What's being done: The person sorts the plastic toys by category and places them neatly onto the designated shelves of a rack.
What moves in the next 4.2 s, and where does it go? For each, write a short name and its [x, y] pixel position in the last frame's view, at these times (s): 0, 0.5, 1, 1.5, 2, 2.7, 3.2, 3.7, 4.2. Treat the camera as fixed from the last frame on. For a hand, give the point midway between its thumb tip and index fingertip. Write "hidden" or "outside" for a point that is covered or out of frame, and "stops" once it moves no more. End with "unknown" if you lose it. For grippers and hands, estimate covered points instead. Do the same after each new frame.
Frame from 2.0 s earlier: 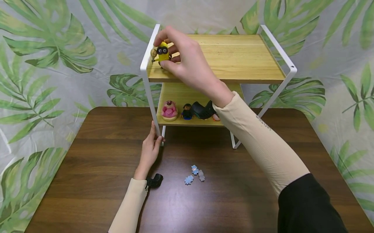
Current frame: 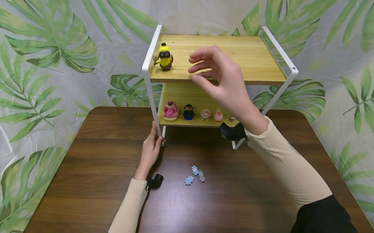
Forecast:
right hand: [194, 69] [204, 86] [206, 103] [203, 117] [200, 134] [197, 153] [199, 165] [201, 174] [201, 175]

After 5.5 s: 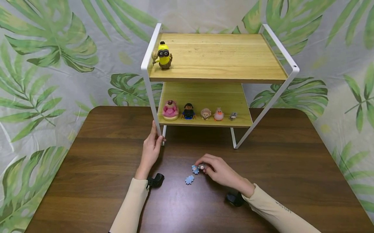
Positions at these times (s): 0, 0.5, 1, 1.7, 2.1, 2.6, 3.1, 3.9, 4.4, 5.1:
gray bunny figurine: [202, 167] [200, 165] [201, 159] [201, 148] [204, 137] [205, 124] [205, 115] [198, 96] [197, 85] [192, 67]
right hand: [202, 165] [201, 164] [201, 158] [201, 147] [204, 138] [207, 125] [206, 115] [199, 97] [198, 86] [194, 68]

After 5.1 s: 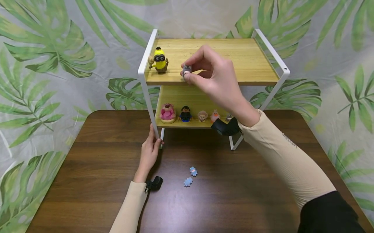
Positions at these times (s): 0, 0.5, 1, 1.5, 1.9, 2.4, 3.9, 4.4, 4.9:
gray bunny figurine: [187, 71] [183, 67] stops
right hand: [189, 72] [184, 66] [182, 62] [182, 64] [184, 63] [193, 64] [210, 98] [205, 112] [203, 124]

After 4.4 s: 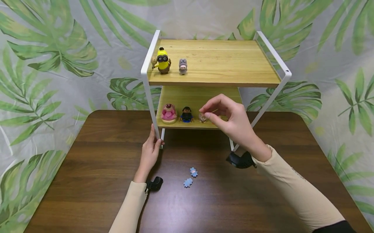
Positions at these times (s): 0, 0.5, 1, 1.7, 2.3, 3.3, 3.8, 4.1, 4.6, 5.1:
light blue figurine with hat: [194, 172] [194, 172] [194, 172] [194, 172] [194, 172] [193, 169] [194, 166] [195, 162] [197, 158] [198, 153]
right hand: [207, 113] [204, 125] [203, 135] [199, 150] [197, 166] [193, 169] [194, 165] [195, 162] [196, 159] [198, 153]

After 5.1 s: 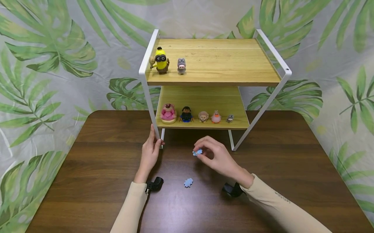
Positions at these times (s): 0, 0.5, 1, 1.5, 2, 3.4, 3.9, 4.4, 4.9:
light blue figurine with hat: [198, 153] [200, 148] [202, 143] [206, 140] [209, 134] [215, 120] [216, 117] [217, 106] [216, 92]
right hand: [198, 153] [201, 146] [203, 142] [206, 139] [209, 134] [215, 121] [216, 117] [217, 106] [216, 91]

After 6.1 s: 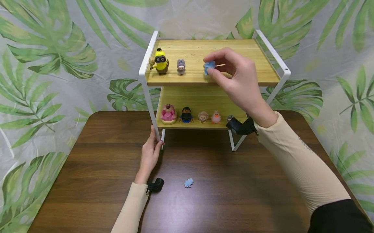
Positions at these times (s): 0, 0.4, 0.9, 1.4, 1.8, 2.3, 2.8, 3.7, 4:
right hand: [208, 67] [207, 65] [205, 65] [207, 65] [210, 64] [220, 65] [225, 77] [217, 113] [211, 124]

